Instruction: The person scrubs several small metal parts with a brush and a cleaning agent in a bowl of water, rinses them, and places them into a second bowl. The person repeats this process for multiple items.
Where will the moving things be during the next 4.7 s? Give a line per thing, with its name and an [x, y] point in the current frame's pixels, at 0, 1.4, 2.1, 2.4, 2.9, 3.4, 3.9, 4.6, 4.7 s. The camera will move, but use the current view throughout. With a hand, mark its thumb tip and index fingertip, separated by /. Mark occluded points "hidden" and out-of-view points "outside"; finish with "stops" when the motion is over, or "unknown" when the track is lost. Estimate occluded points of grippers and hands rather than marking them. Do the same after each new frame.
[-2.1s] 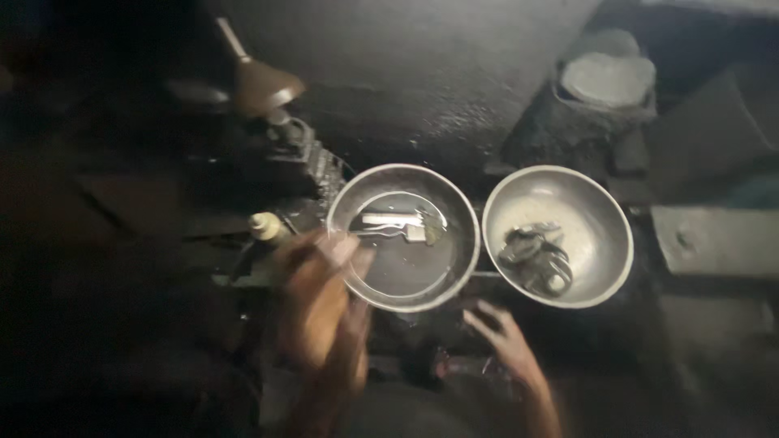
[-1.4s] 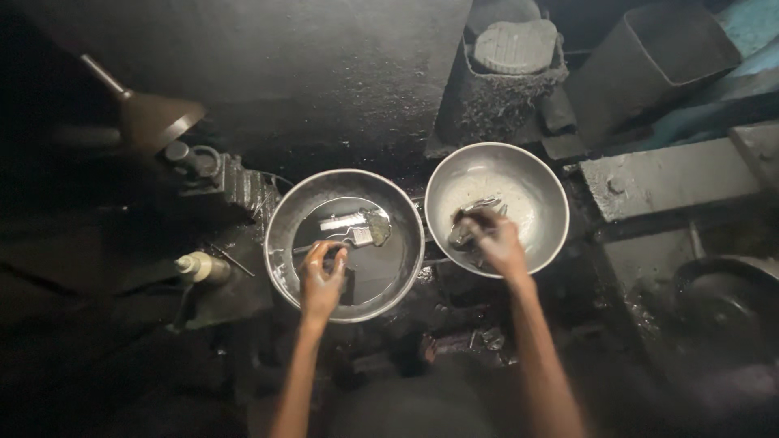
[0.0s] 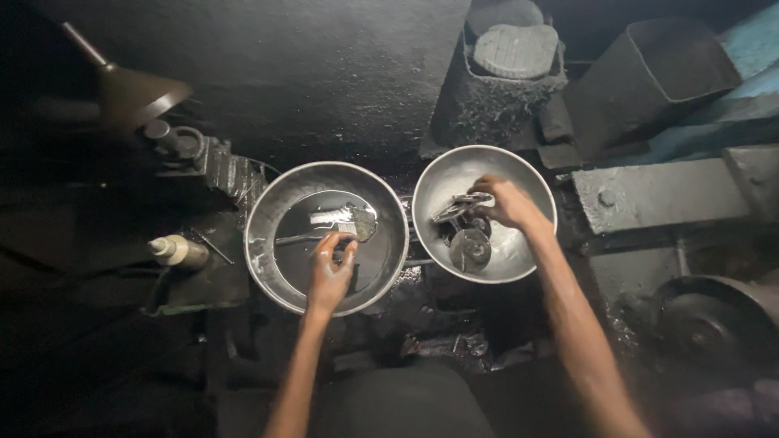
metal disc with hollow shaft: [464, 209] [317, 243] [314, 233] [306, 243] [328, 242] stops
cream squeeze bottle: [179, 252] [179, 252] [200, 217] [158, 176] [350, 209] [335, 215] [331, 220] [317, 233] [316, 236]
left hand: [356, 243]/[354, 238] [302, 206]/[342, 206] [273, 228]/[313, 217] [288, 222]/[326, 214] [314, 223]/[347, 216] stops
right hand: [472, 212]/[469, 194] [340, 220]/[333, 206] [184, 239]/[183, 223] [202, 194]/[191, 151] [352, 203]/[368, 171] [348, 206]/[359, 184] stops

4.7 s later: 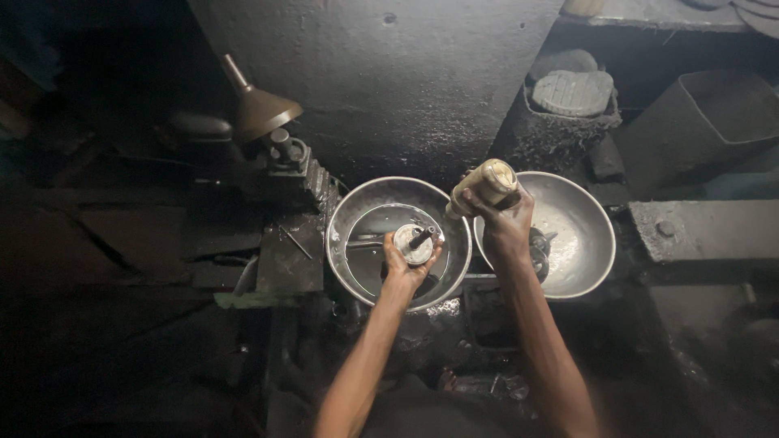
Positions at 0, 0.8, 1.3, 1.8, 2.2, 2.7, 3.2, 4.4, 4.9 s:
metal disc with hollow shaft: [414, 243] [389, 246] [404, 245] [393, 241] [397, 245] [399, 246] [397, 248] [406, 248] [409, 249]
cream squeeze bottle: [483, 189] [574, 232] [558, 231] stops
thin metal rod: [296, 241] [296, 241] [296, 241] [304, 231] [426, 173] [436, 218] [433, 217] [439, 226] [449, 225]
left hand: [393, 231]/[421, 227] [365, 236]/[396, 231] [369, 243]/[385, 232] [364, 241]/[392, 233] [371, 235]/[402, 231] [372, 238]/[407, 232] [371, 239]/[404, 234] [381, 233]/[411, 231] [381, 234]/[408, 233]
right hand: [463, 195]/[474, 175] [557, 215]/[577, 207] [317, 223]/[315, 217] [305, 227]/[305, 224] [437, 171]/[433, 164] [468, 204]/[465, 199] [454, 207]/[451, 200] [454, 214]/[454, 209] [460, 214]/[464, 210]

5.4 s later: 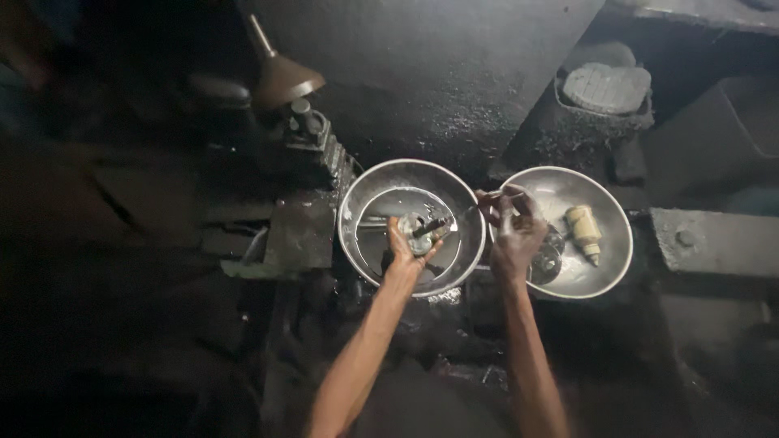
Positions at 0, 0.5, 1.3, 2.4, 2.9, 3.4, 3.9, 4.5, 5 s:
thin metal rod: [476, 207] [475, 205] [466, 203] [455, 206] [452, 208] [449, 205] [449, 207] [452, 197] [449, 203]
right hand: [490, 199]/[490, 188] [491, 197]/[490, 190] [486, 195]/[484, 186] [479, 194]/[478, 183] [475, 196]/[474, 187] [474, 193]/[470, 185] [476, 190]/[473, 180] [475, 188]/[469, 177] [467, 189]/[468, 183]

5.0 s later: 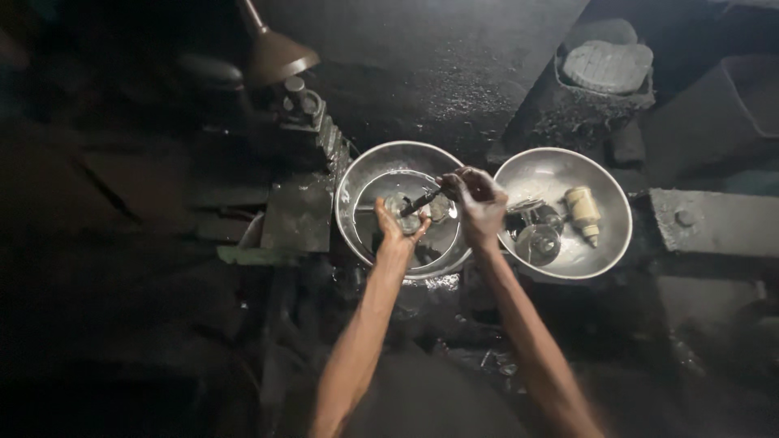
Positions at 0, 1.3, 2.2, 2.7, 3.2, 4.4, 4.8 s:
right hand: [464, 172]/[464, 166] [443, 187]/[445, 182] [450, 179]/[450, 170] [452, 180]/[449, 170] [456, 179]/[453, 169] [449, 183]/[449, 170] [456, 175]/[461, 175]

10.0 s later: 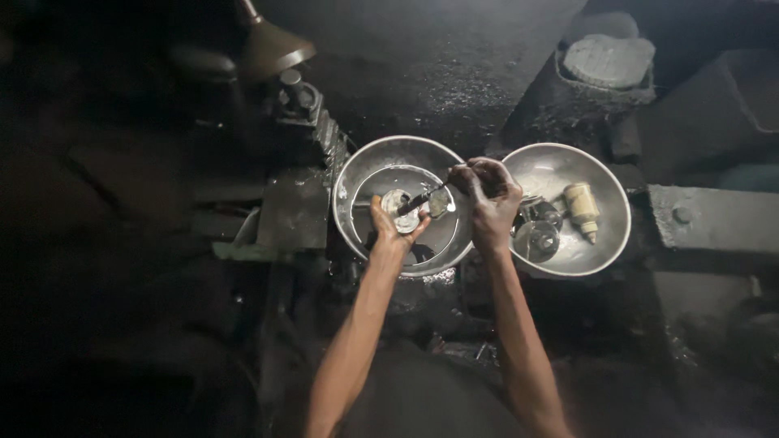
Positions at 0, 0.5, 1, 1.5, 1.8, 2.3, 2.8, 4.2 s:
metal disc with hollow shaft: [402, 211] [397, 213] [399, 214] [400, 220] [395, 217] [394, 211] [415, 175] [404, 220]
cream squeeze bottle: [582, 209] [582, 209] [582, 209] [582, 209] [582, 209] [582, 209] [582, 209] [527, 155]
thin metal rod: [446, 184] [446, 185] [454, 186] [446, 196] [464, 186] hidden hidden hidden
right hand: [460, 174]/[462, 165] [462, 174]/[459, 161] [476, 172]/[472, 163] [471, 174]/[472, 169] [494, 167]/[489, 160] [417, 205]/[414, 192] [456, 135]/[442, 156] [525, 156]/[535, 143]

